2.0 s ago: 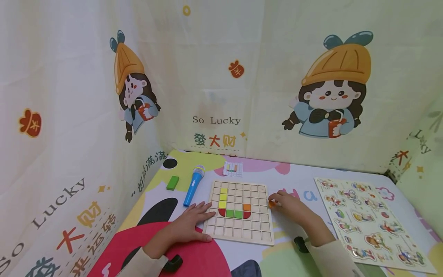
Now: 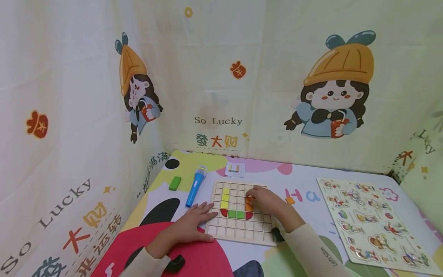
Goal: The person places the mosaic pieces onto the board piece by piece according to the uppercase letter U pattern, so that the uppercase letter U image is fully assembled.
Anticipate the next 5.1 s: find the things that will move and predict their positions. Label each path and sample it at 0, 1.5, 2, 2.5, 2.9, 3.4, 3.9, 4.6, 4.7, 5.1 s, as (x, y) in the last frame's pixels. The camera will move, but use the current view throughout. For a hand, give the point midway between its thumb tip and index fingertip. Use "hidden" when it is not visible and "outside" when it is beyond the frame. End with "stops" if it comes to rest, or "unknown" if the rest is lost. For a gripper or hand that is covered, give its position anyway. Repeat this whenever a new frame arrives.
orange square mosaic piece: (290, 201) (290, 201) (290, 201) (290, 201) (290, 200) (288, 199) (282, 198) (268, 196) (266, 196) (260, 195)
right hand: (247, 203) (256, 202) (274, 203) (286, 203) (290, 203) (289, 204) (282, 201) (267, 198) (265, 198) (258, 198)

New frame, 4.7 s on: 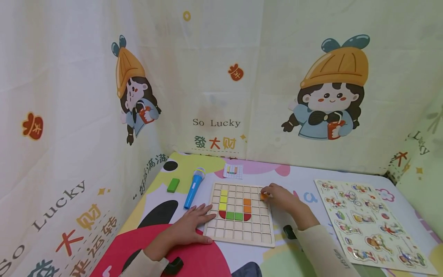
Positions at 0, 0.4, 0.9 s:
orange square mosaic piece: (264, 197) (258, 196) (252, 195)
right hand: (263, 199) (256, 199) (251, 199)

